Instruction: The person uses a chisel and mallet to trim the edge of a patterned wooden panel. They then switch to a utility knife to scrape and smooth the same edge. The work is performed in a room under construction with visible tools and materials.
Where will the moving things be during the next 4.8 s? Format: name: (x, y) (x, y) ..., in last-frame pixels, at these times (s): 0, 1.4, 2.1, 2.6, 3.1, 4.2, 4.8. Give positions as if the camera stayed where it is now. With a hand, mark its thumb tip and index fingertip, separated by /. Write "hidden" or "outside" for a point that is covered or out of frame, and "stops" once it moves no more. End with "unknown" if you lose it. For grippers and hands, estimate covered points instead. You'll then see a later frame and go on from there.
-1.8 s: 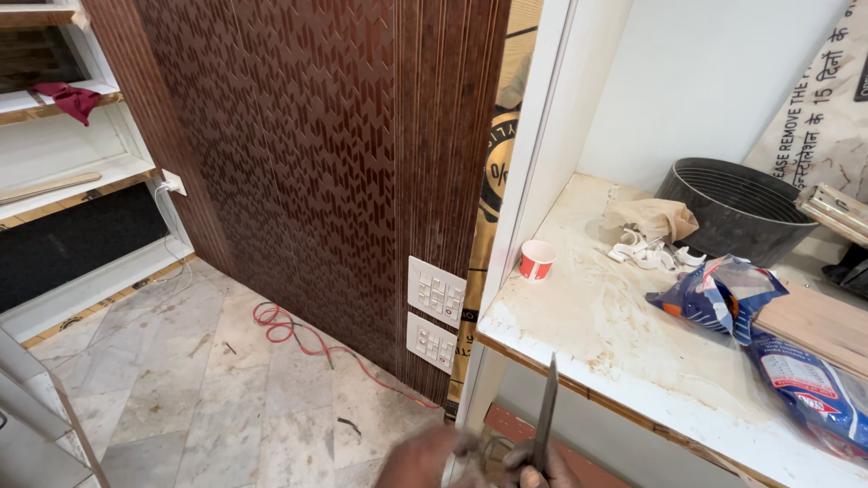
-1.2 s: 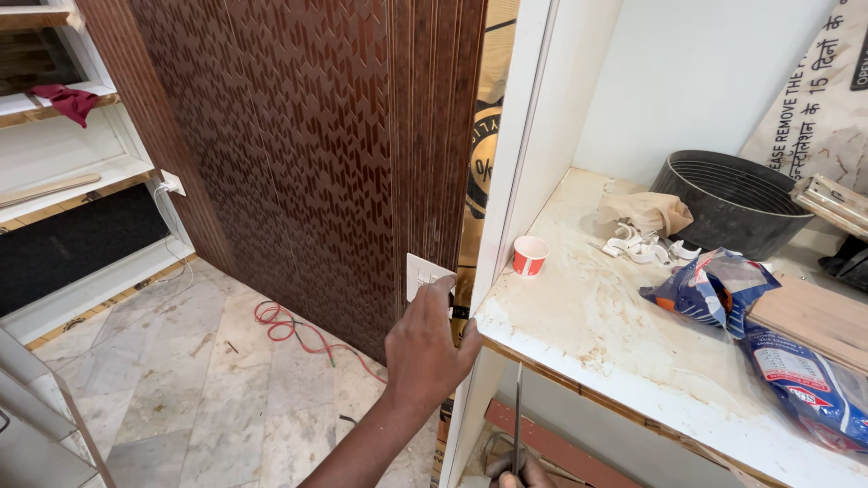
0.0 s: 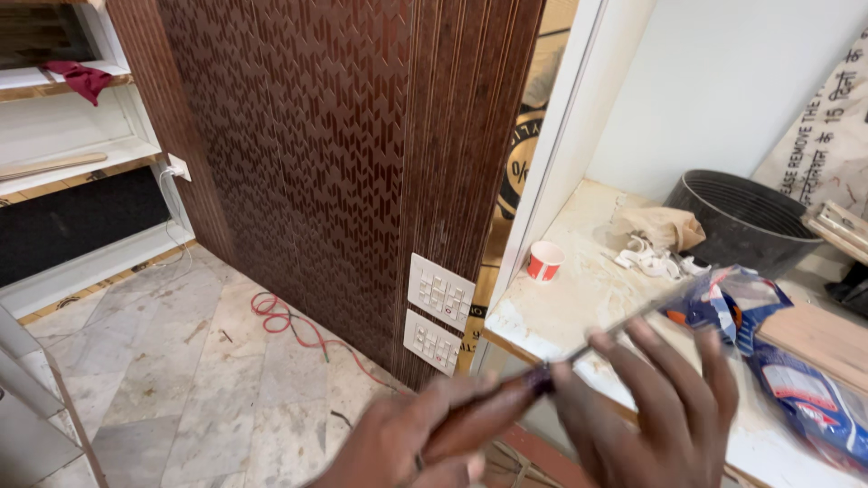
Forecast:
wooden-handled chisel: (536, 382) (593, 189) (594, 199) (581, 208) (620, 203) (609, 200) (588, 203)
left hand: (481, 457)/(481, 380) (632, 237)/(600, 156) (617, 262)/(592, 177) (617, 261)/(592, 185) (639, 259)/(608, 173) (642, 262)/(607, 169) (619, 265)/(587, 170)
right hand: (567, 393)/(572, 385) (521, 257)/(512, 238) (518, 267)/(506, 252) (518, 273)/(509, 255) (528, 267)/(521, 247) (529, 263)/(524, 238) (514, 266)/(511, 239)

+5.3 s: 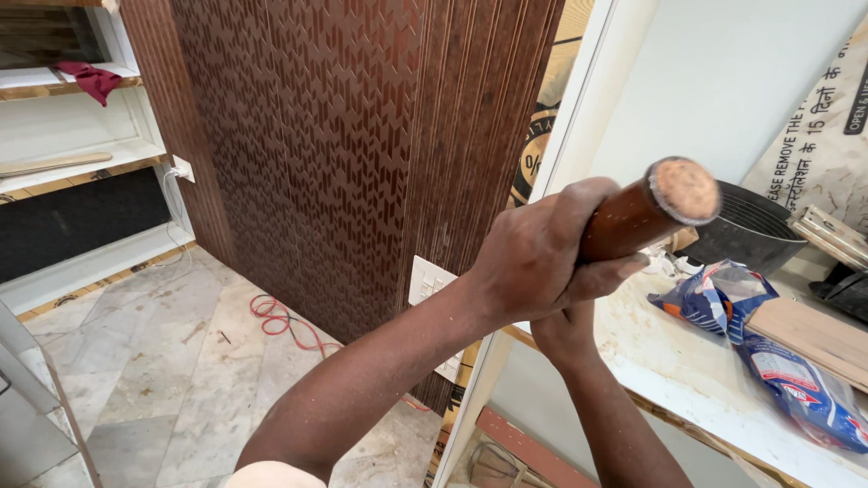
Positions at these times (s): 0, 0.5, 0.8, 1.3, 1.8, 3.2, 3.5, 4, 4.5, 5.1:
wooden-handled chisel: (614, 226) (615, 206) (622, 197) (617, 223) (609, 214) (615, 217) (617, 231) (611, 221) (606, 233) (609, 208)
left hand: (636, 266)/(614, 188) (635, 258)/(607, 172) (633, 247)/(608, 162) (636, 273)/(609, 189) (630, 260)/(599, 187) (642, 263)/(611, 189) (638, 269)/(611, 197) (639, 274)/(607, 197) (634, 284)/(606, 208) (637, 253)/(609, 181)
right hand: (535, 272)/(554, 229) (532, 268)/(536, 237) (535, 258)/(538, 231) (528, 276)/(547, 233) (533, 266)/(544, 229) (532, 275)/(540, 236) (535, 277)/(546, 237) (530, 276)/(537, 241) stops

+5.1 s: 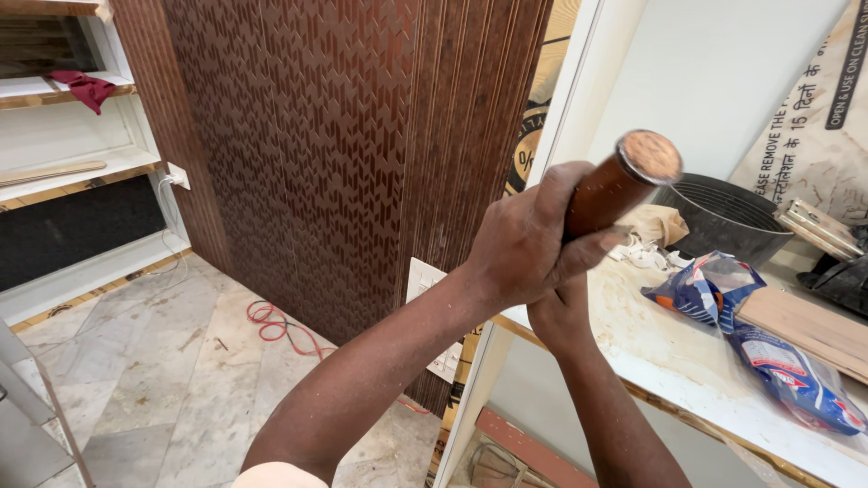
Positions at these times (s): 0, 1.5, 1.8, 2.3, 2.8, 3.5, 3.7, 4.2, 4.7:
wooden-handled chisel: (594, 202) (593, 223) (594, 214) (583, 215) (594, 246) (595, 220) (583, 217) (580, 243) (587, 246)
left hand: (620, 243)/(592, 175) (609, 263)/(582, 196) (611, 257)/(585, 182) (606, 252)/(581, 189) (607, 274)/(587, 203) (608, 266)/(584, 194) (606, 257)/(577, 187) (601, 276)/(575, 210) (603, 276)/(577, 206)
right hand: (525, 261)/(524, 235) (515, 278)/(519, 246) (516, 270)/(526, 233) (519, 268)/(522, 241) (513, 281)/(524, 249) (516, 275)/(527, 243) (517, 272)/(523, 244) (514, 281)/(524, 248) (518, 286)/(536, 248)

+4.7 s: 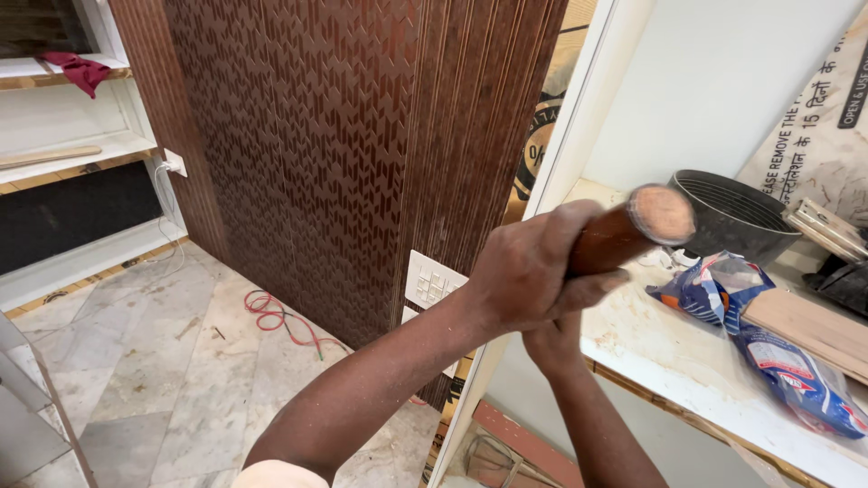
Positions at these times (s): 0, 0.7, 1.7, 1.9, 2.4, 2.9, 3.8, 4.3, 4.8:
wooden-handled chisel: (602, 241) (597, 224) (608, 233) (612, 231) (588, 238) (600, 231) (602, 229) (596, 200) (582, 217)
left hand: (622, 273)/(596, 201) (620, 271)/(592, 202) (631, 275)/(607, 200) (630, 264)/(604, 203) (536, 301)/(472, 174) (534, 303)/(494, 181) (531, 295)/(497, 192) (534, 284)/(498, 185) (528, 288)/(497, 194)
right hand: (528, 280)/(547, 242) (526, 278)/(527, 254) (647, 269)/(677, 210) (632, 217)/(651, 160) (612, 184)/(618, 193) (613, 178)/(621, 178) (631, 175)/(633, 178) (613, 131)/(615, 146) (596, 155)/(610, 153)

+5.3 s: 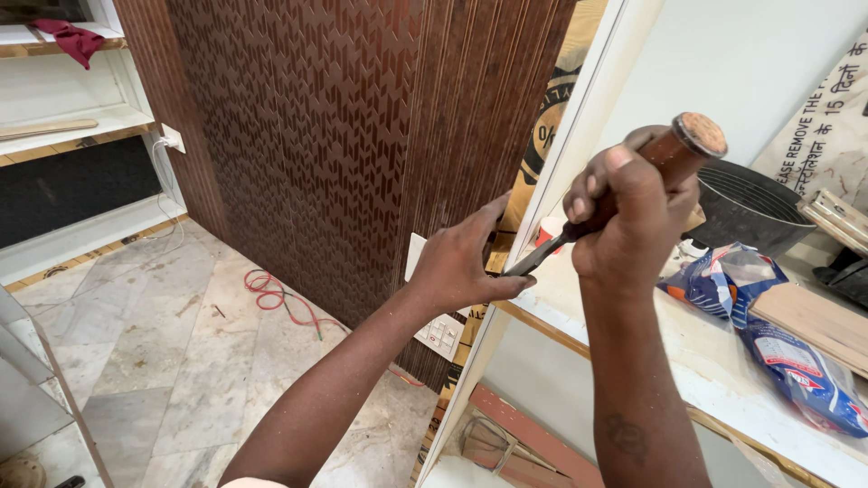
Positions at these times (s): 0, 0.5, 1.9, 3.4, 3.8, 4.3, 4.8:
left hand: (531, 287)/(502, 189) (531, 286)/(502, 188) (524, 292)/(499, 196) (523, 292)/(501, 205) stops
right hand: (631, 151)/(640, 149) (633, 147)/(643, 152) (617, 169)/(632, 160) (604, 160)/(612, 165) (610, 166)/(620, 163) (606, 162)/(614, 167) (609, 161)/(622, 158)

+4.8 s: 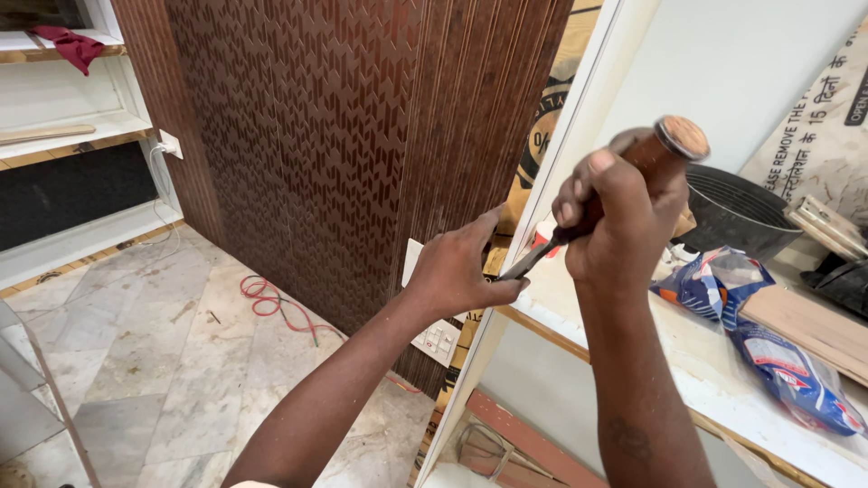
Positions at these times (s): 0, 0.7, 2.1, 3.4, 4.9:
wooden-handled chisel: (583, 218) (578, 217) (575, 221) (666, 374) (625, 356)
left hand: (519, 291)/(496, 206) (519, 289)/(495, 211) (518, 288)/(497, 216) (598, 341)/(601, 344) (592, 348)/(614, 332)
right hand: (602, 160)/(615, 158) (595, 160)/(605, 162) (600, 154)/(608, 157) (761, 418)/(796, 377) (664, 400)/(644, 353)

